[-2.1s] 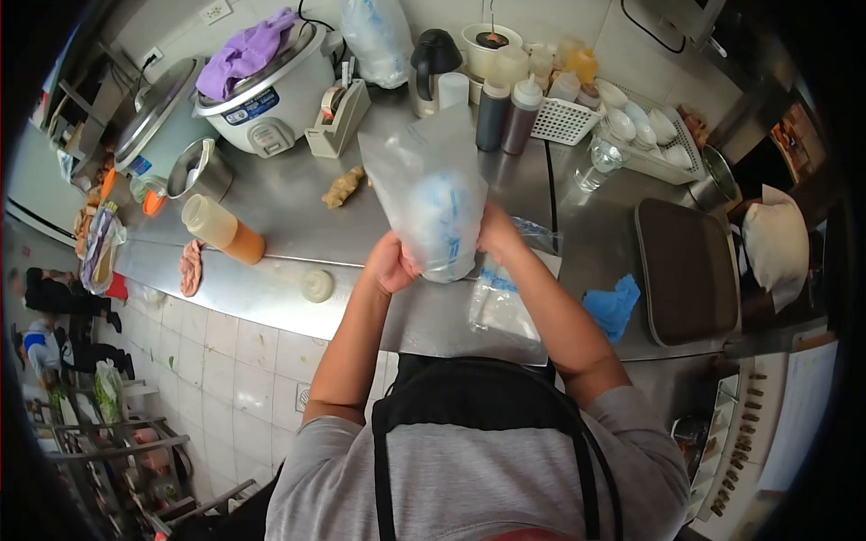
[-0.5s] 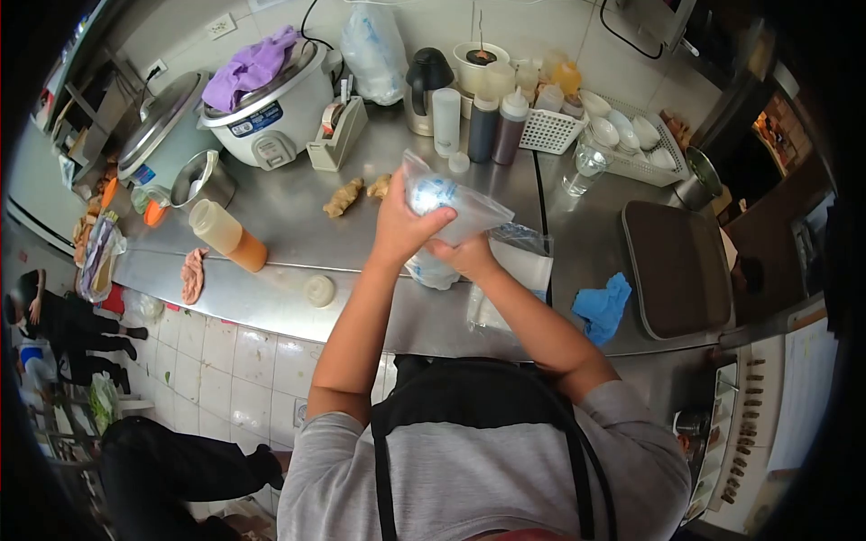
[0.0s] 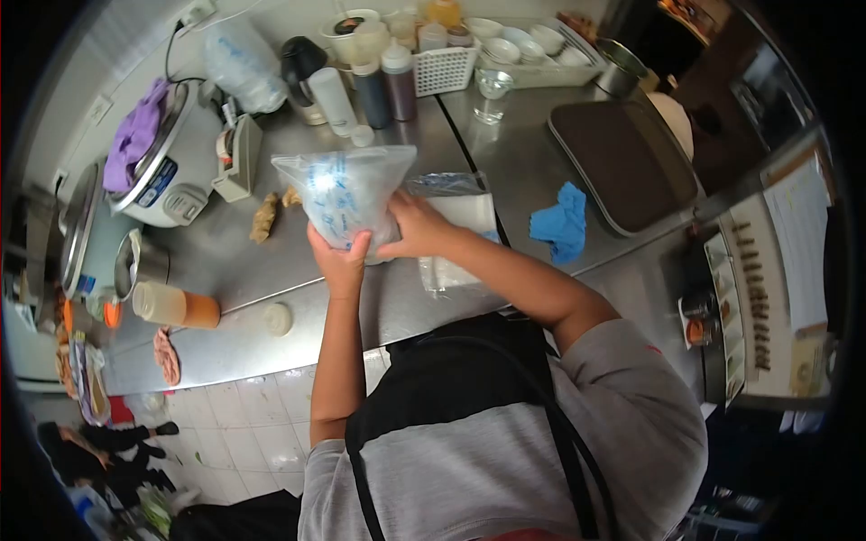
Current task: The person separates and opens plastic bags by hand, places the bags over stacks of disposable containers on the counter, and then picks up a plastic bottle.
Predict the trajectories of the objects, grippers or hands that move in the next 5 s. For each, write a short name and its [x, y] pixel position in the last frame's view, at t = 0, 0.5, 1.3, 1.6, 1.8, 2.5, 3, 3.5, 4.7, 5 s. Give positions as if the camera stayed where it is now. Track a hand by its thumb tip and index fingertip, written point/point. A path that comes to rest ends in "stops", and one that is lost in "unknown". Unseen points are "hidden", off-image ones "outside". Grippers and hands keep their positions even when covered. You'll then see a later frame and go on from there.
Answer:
clear plastic bag with blue print: hidden hidden hidden hidden [454, 249] [491, 239] [377, 303] [256, 398] [322, 335] [326, 313]
clear plastic bag with blue print: hidden hidden hidden hidden hidden hidden hidden hidden [253, 355] [239, 366]
left hand: [373, 229]/[327, 208] [427, 289]/[376, 256] [443, 298]/[438, 283] [462, 305]/[462, 285] [469, 303]/[465, 279] [453, 311]/[423, 261] [367, 306]/[350, 294] [268, 370]/[281, 367] [261, 309]/[268, 303] [241, 328]/[246, 323]
right hand: [382, 245]/[376, 195] [545, 236]/[546, 219] [471, 278]/[470, 271] [469, 276]/[472, 270] [466, 286]/[466, 282] [556, 174]/[545, 181] [448, 233]/[435, 227] [388, 332]/[378, 319] [354, 346]/[331, 310] [372, 285]/[366, 282]

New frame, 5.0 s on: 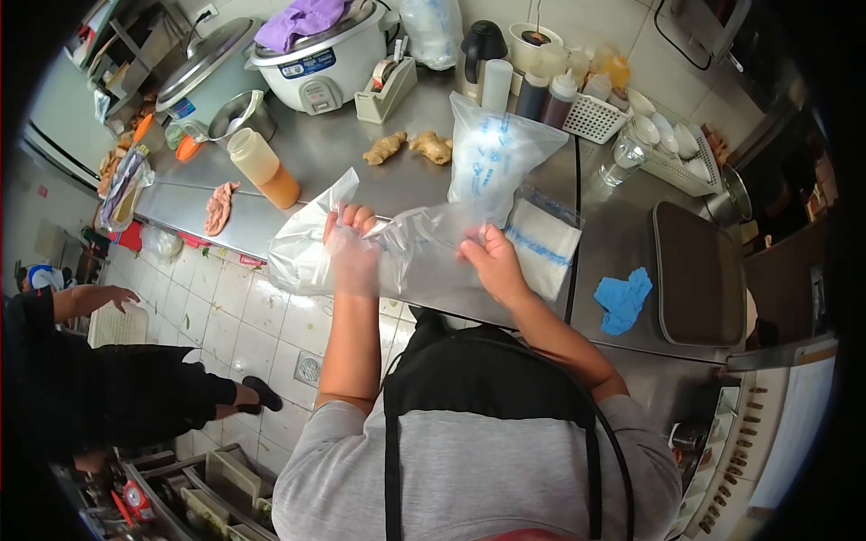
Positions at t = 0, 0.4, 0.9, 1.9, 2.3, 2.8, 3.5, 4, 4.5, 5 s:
clear plastic bag with blue print: [413, 243] [436, 256] [484, 255] [436, 266] [462, 271] [440, 267] [483, 293] [467, 272] [485, 278] [487, 100]
clear plastic bag with blue print: [306, 241] [334, 205] [420, 177] [430, 138] [450, 169] [431, 172] [461, 168] [394, 141] [411, 153] [384, 75]
left hand: [329, 212]/[339, 209] [366, 201]/[385, 204] [474, 223]/[491, 225] [501, 197]/[508, 189] [508, 243]/[514, 228] [514, 239]/[521, 219] [508, 249]/[525, 243] [488, 186]/[502, 187] [494, 196]/[514, 189] [469, 88]/[491, 91]
right hand: [463, 244]/[460, 240] [480, 234]/[476, 243] [507, 245]/[497, 247] [531, 246]/[524, 251] [541, 236]/[527, 246] [540, 236]/[530, 252] [549, 230]/[532, 243] [546, 252]/[520, 245] [559, 222]/[509, 221] [532, 107]/[517, 105]

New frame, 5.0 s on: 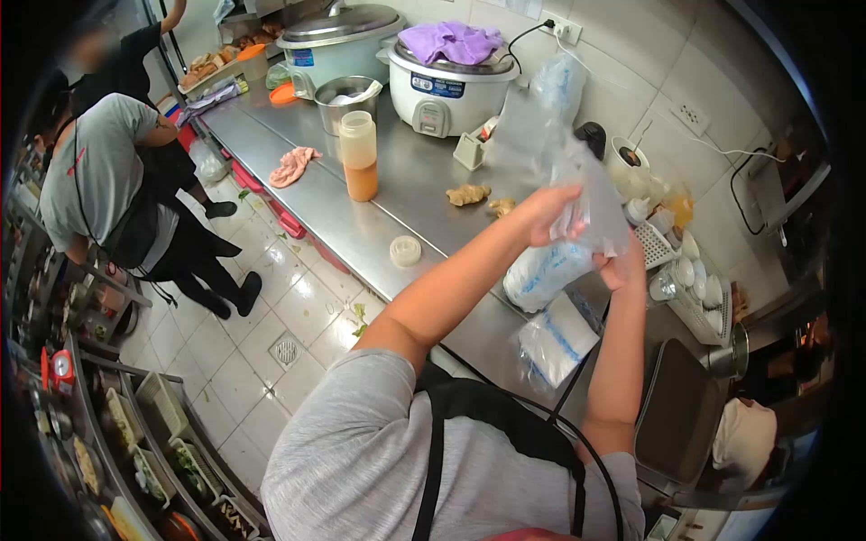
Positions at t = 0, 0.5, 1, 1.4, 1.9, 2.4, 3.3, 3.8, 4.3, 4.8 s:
bagged stack of disposable containers: [544, 270] [544, 270] [544, 270] [544, 270] [544, 270] [544, 270] [556, 271] [552, 272] [563, 268] [572, 261]
clear plastic bag with blue print: [589, 203] [575, 231] [563, 241] [563, 243] [561, 245] [571, 257] [568, 259] [562, 263] [571, 259] [576, 254]
clear plastic bag with blue print: [524, 142] [502, 197] [495, 212] [491, 218] [485, 222] [488, 225] [509, 213] [502, 209] [496, 225] [473, 261]
left hand: [583, 188]/[597, 199] [553, 209]/[565, 220] [534, 239]/[543, 250] [529, 245]/[540, 254] [526, 242]/[536, 250] [531, 250]/[540, 255] [544, 258]/[542, 255] [528, 259]/[522, 257] [527, 252]/[522, 263] [504, 253]/[523, 268]
right hand: [618, 223]/[607, 216] [586, 243]/[580, 238] [571, 264]/[567, 260] [570, 266]/[566, 261] [565, 269]/[557, 266] [575, 294]/[568, 290] [573, 282]/[568, 281] [566, 285]/[568, 273] [552, 284]/[578, 254] [519, 324]/[544, 302]

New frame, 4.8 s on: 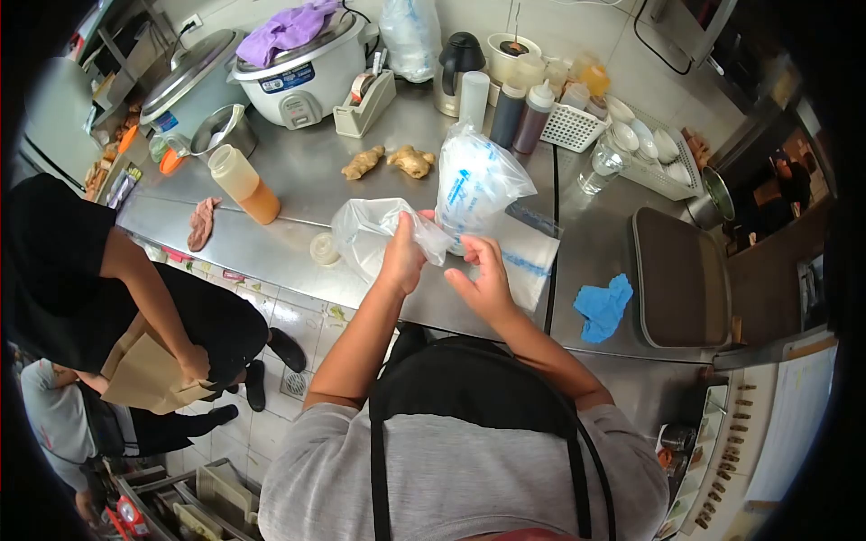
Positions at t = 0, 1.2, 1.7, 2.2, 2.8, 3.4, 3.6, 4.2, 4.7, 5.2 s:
clear plastic bag with blue print: [375, 233] [409, 225] [430, 233] [430, 304] [458, 323] [421, 162] [427, 128] [471, 166] [480, 185] [483, 182]
left hand: [400, 211]/[431, 213] [394, 215]/[401, 216] [385, 255]/[424, 233] [485, 272]/[493, 260] [495, 285]/[511, 278] [465, 150]/[471, 151] [455, 133]/[465, 132] [435, 165]/[459, 179] [444, 196]/[464, 199] [446, 200]/[464, 203]
right hand: [449, 274]/[465, 240] [571, 291]/[578, 277] [502, 253]/[490, 251] [496, 278]/[483, 276] [567, 252]/[545, 264] [538, 149]/[527, 155] [510, 138]/[505, 146] [492, 179]/[487, 175] [484, 194]/[487, 187] [487, 194]/[489, 182]

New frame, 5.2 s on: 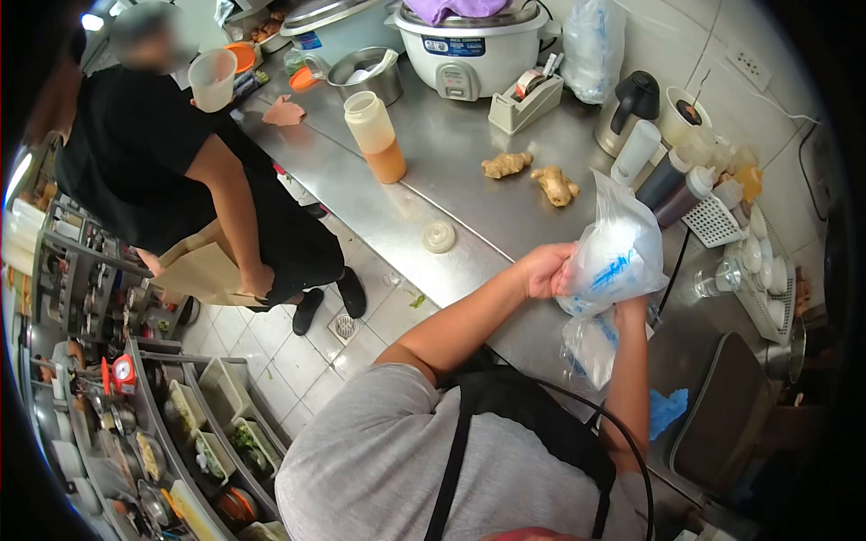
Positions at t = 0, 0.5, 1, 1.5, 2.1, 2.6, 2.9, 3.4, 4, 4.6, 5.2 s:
bagged stack of disposable containers: [609, 270] [612, 277] [593, 275] [592, 278] [617, 267] [614, 267] stops
clear plastic bag with blue print: [620, 249] [618, 258] [598, 263] [597, 270] [621, 262] stops
left hand: [579, 251]/[594, 262] [578, 254]/[596, 250] [576, 228]/[584, 240] [562, 229]/[565, 206] [602, 306]/[601, 237] [585, 310]/[585, 246] [536, 314]/[536, 277] [537, 320]/[540, 305] stops
right hand: [618, 261]/[624, 248] [650, 216]/[672, 202] [601, 249]/[628, 247] [606, 260]/[621, 246] [605, 295]/[642, 250] [582, 303]/[617, 268] [637, 377]/[657, 359] [644, 395]/[667, 379] [618, 385]/[632, 372] [583, 376]/[595, 355] [577, 380]/[598, 352]

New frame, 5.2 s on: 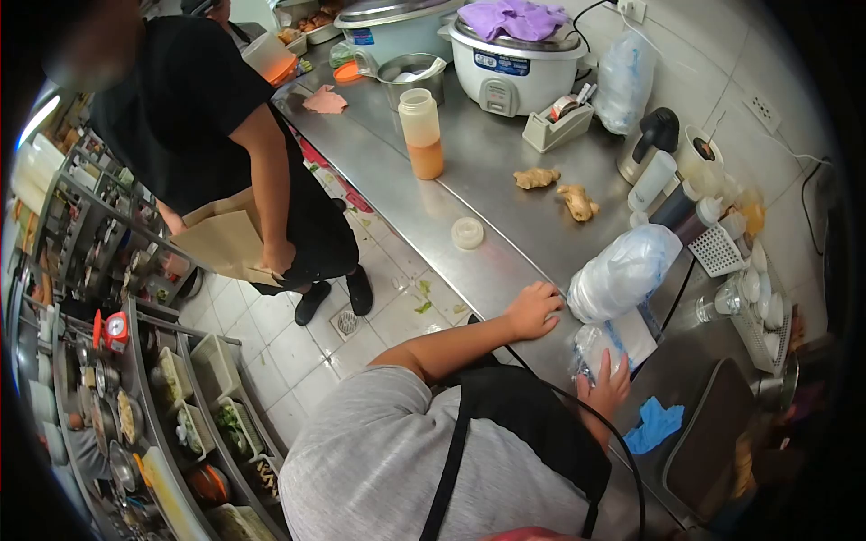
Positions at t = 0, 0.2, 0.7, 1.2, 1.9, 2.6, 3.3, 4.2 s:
clear plastic bag: hidden hidden hidden hidden hidden hidden [602, 352] [696, 404]
right hand: [585, 380]/[607, 354] [583, 381]/[593, 363] [609, 376]/[605, 371] [596, 380]/[610, 359] [612, 373]/[617, 365] [606, 376]/[616, 378] [587, 375]/[593, 374] [741, 426]/[743, 402]

